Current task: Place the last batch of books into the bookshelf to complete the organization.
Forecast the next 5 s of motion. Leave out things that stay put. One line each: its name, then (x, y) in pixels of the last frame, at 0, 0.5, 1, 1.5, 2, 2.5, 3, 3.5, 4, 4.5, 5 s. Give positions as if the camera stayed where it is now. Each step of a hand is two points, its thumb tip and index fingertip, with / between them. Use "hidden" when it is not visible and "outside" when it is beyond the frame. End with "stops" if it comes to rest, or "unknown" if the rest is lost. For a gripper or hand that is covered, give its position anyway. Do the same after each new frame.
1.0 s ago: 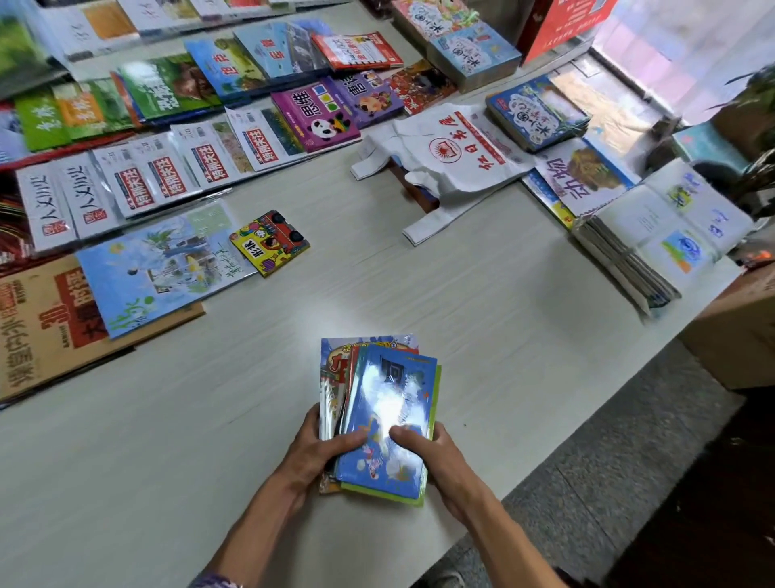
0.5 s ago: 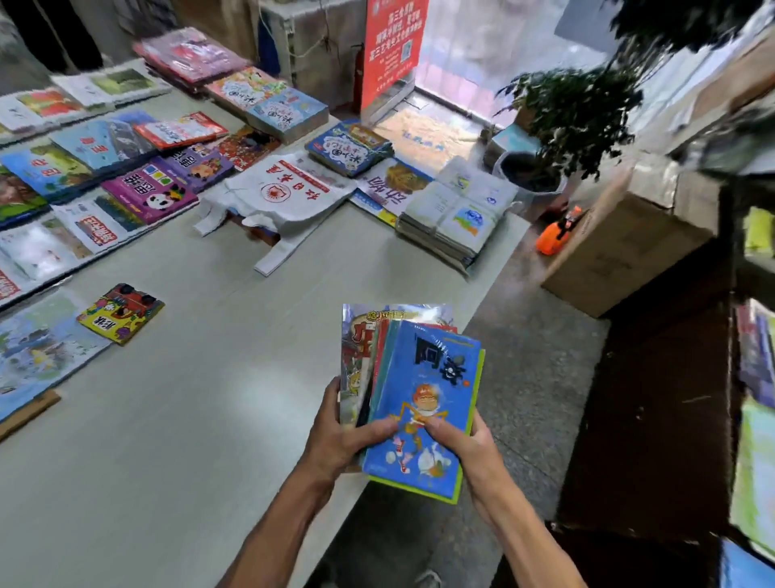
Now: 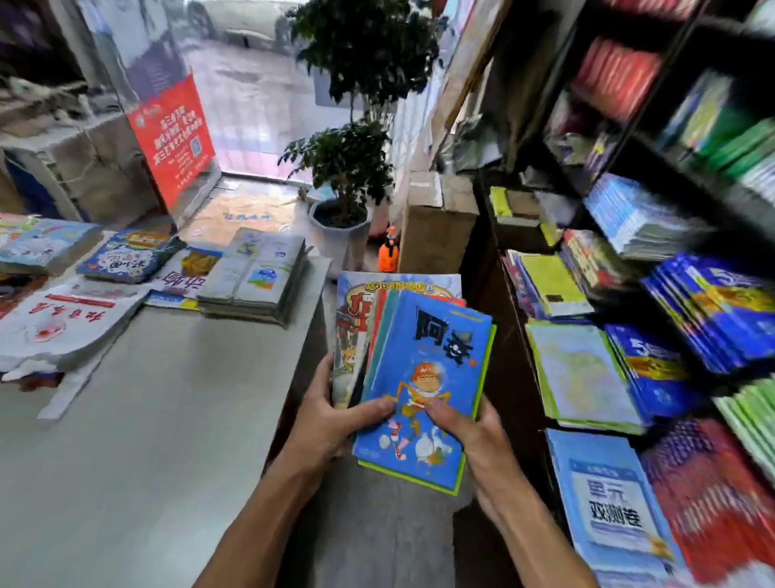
stack of colorful children's books: (409, 378) outside hidden hidden hidden hidden hidden hidden hidden hidden hidden
left hand: (401, 410)/(370, 355) (730, 556)/(675, 423) unknown
right hand: (428, 414)/(437, 386) outside unknown

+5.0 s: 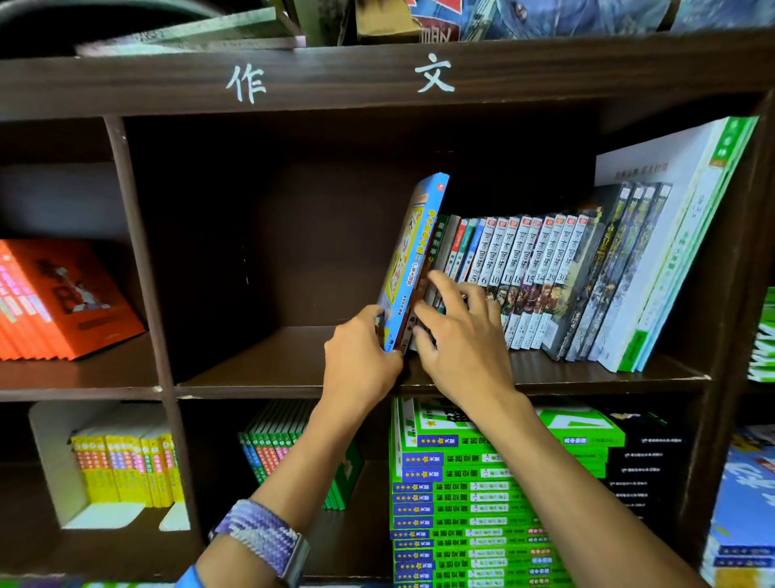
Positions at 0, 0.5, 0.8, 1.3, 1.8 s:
left hand: (393, 347)/(390, 314) (398, 350)/(385, 320) (403, 341)/(383, 327) (395, 350)/(380, 331) (404, 354)/(385, 323)
right hand: (421, 333)/(424, 316) (409, 345)/(415, 343) (416, 334)/(424, 305) (413, 351)/(406, 327) (422, 375)/(422, 354)

